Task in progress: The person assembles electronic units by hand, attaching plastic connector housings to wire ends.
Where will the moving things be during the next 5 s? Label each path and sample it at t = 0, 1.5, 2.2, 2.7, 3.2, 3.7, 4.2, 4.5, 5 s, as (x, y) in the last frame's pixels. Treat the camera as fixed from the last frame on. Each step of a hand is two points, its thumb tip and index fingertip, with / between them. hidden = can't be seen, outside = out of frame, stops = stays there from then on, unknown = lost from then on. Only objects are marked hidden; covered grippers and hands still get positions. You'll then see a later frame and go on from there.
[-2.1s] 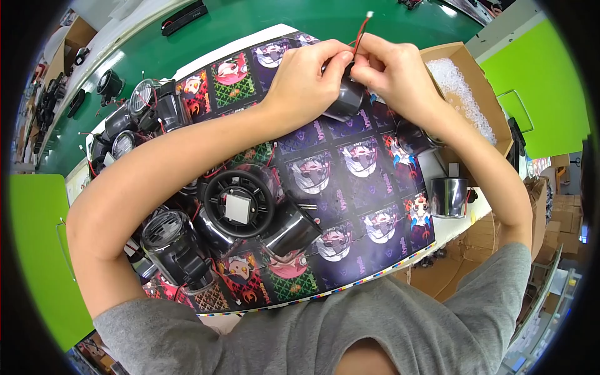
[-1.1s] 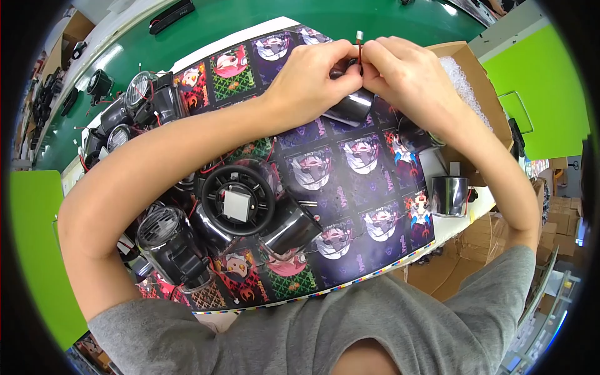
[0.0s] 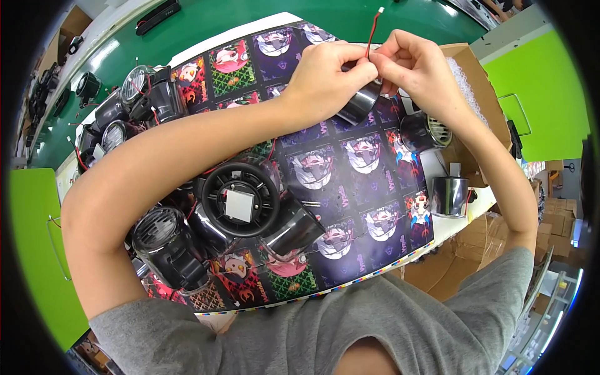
black cylindrical unit with red wires: (360, 101) (364, 103) (347, 110) (343, 113) (338, 117) (342, 119) (342, 115) (348, 107) (348, 107)
long black plastic housing with round end: hidden hidden hidden hidden hidden (94, 285) (94, 285) (90, 277) (85, 265)
left hand: (372, 67)/(372, 64) (385, 86)/(363, 34) (378, 85)/(388, 49) (395, 51)/(396, 64) (393, 55)/(386, 60) (398, 50)/(399, 55) (404, 60)/(396, 59) (171, 100)/(155, 55) (113, 272)/(83, 263)
right hand: (374, 60)/(380, 65) (358, 50)/(368, 59) (458, 97)/(457, 96) (448, 103)/(451, 106) (460, 59)/(462, 64) (433, 47)/(435, 19) (430, 44)/(423, 19) (429, 47)/(421, 29) (411, 56)/(397, 39)

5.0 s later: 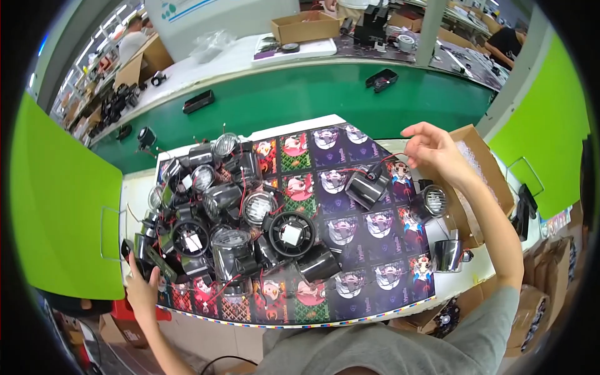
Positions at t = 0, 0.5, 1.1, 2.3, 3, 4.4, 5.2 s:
black cylindrical unit with red wires: (366, 188) (366, 188) (366, 188) (366, 188) (366, 188) (379, 183) (375, 170)
long black plastic housing with round end: (130, 254) (89, 266) (392, 107) (387, 93) (447, 69) stops
left hand: (156, 271)/(130, 252) (101, 272)/(88, 267) (334, 164)/(357, 141) (399, 148)/(384, 76) (359, 182)/(356, 153) (396, 145)/(396, 140) (378, 117)/(373, 118)
right hand: (414, 148)/(405, 135) (412, 149)/(402, 137) (417, 141)/(407, 135) (387, 111)/(378, 113) (448, 62)/(454, 76) (401, 93)/(398, 90) (404, 109)/(396, 106)

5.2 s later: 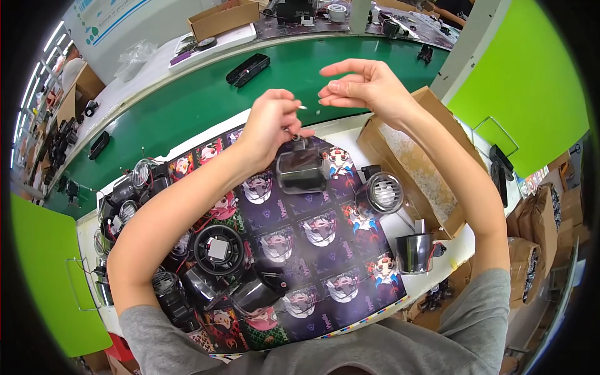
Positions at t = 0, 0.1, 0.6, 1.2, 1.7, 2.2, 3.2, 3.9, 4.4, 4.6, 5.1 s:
black cylindrical unit with red wires: (301, 170) (293, 173) (289, 174) (285, 162) (284, 163) (288, 158) (315, 132) (311, 140) stops
left hand: (301, 101)/(296, 103) (294, 92)/(287, 97) (313, 133)/(308, 131) (309, 100)/(315, 106) (313, 99)/(318, 105) (314, 87)/(317, 99) (310, 130)/(311, 111) (316, 128)/(320, 115) (318, 127)/(313, 112) stops
right hand: (332, 84)/(322, 82) (329, 87)/(324, 87) (326, 99)/(324, 100) (333, 92)/(324, 83) (323, 97)/(316, 87) (325, 92)/(328, 84) (328, 81)/(330, 79) (326, 114)/(322, 111) (326, 115)/(323, 111) (325, 114)/(320, 110) (323, 116)/(316, 108)

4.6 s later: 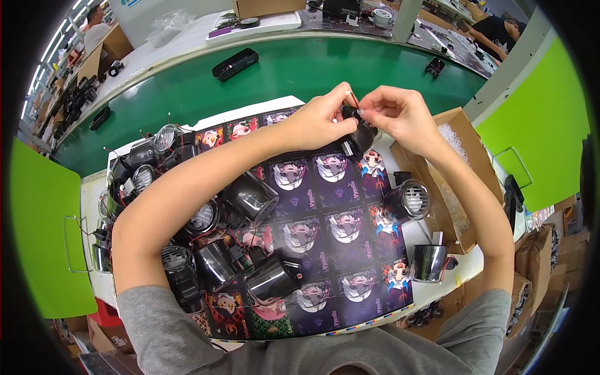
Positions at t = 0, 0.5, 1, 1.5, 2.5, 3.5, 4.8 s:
black cylindrical unit with red wires: (357, 135) (357, 137) (352, 139) (354, 141) (366, 140) (355, 142) (264, 70)
black cylindrical unit with red wires: (250, 197) (250, 197) (250, 197) (250, 197) (250, 197) (250, 197) (264, 209)
left hand: (356, 124)/(354, 109) (357, 125)/(353, 108) (357, 124)/(354, 108) (363, 127)/(356, 108) (352, 117)/(347, 111) (344, 110)/(339, 111) (260, 238)/(267, 175)
right hand: (368, 113)/(364, 108) (367, 115)/(360, 106) (369, 117)/(366, 111) (367, 115)/(365, 110) (363, 118)/(357, 113) (354, 115)/(359, 118) (442, 179)/(449, 176)

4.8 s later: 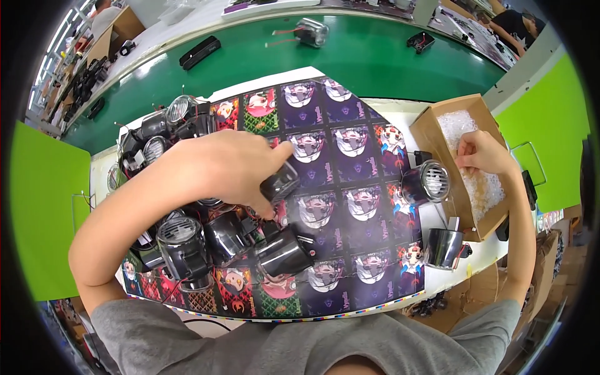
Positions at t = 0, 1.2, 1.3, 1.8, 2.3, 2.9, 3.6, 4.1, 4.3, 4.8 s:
black cylindrical unit with red wires: (278, 182) (312, 134) (319, 134) (315, 134) (318, 132) (331, 135) (352, 146) (353, 140) stops
small clear plastic ring: hidden hidden (381, 75) (370, 84) (368, 87) hidden hidden (356, 113) (357, 112) hidden
left hand: (272, 212)/(282, 148) (357, 84)/(353, 88) (363, 86)/(364, 94) (358, 94)/(360, 101) (363, 86)/(361, 98) (348, 112)/(345, 105) (345, 121)/(351, 110) (352, 123)/(354, 103) (351, 121)/(351, 101) (353, 115)/(358, 103)
right hand: (459, 165)/(466, 162) (380, 83)/(376, 76) (385, 80)/(379, 71) (376, 90)/(374, 80) (374, 91)/(367, 81) (385, 81)/(389, 77) (362, 109)/(355, 96) (365, 116)/(363, 110) (365, 114)/(364, 105) (363, 112)/(365, 105)

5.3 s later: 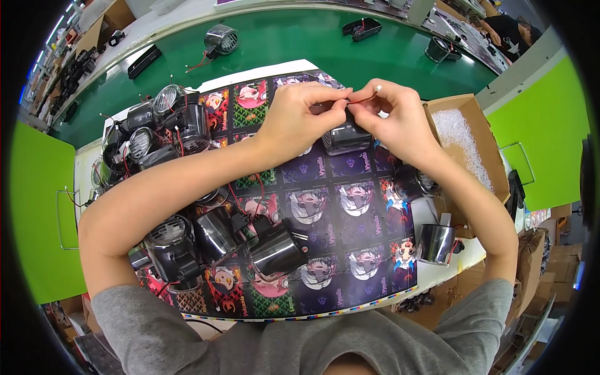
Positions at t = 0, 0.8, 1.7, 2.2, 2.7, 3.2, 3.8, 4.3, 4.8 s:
black cylindrical unit with red wires: (346, 134) (345, 136) (355, 136) (346, 141) (352, 142) (352, 142) (350, 149) (352, 148) (351, 134)
left hand: (341, 105)/(351, 92) (343, 104)/(348, 97) (355, 111)/(362, 97) (354, 116)/(361, 101) (356, 117)/(363, 106) (353, 116)/(359, 104) (359, 121)/(363, 109) (355, 121)/(362, 111) (351, 104)/(352, 105)
right hand: (355, 109)/(357, 103) (356, 108)/(365, 104) (372, 111)/(370, 106) (367, 116)/(375, 112) (366, 124)/(379, 118) (368, 122)/(370, 118) (362, 126)/(376, 123) (366, 126)/(373, 121) (389, 114)/(390, 103)

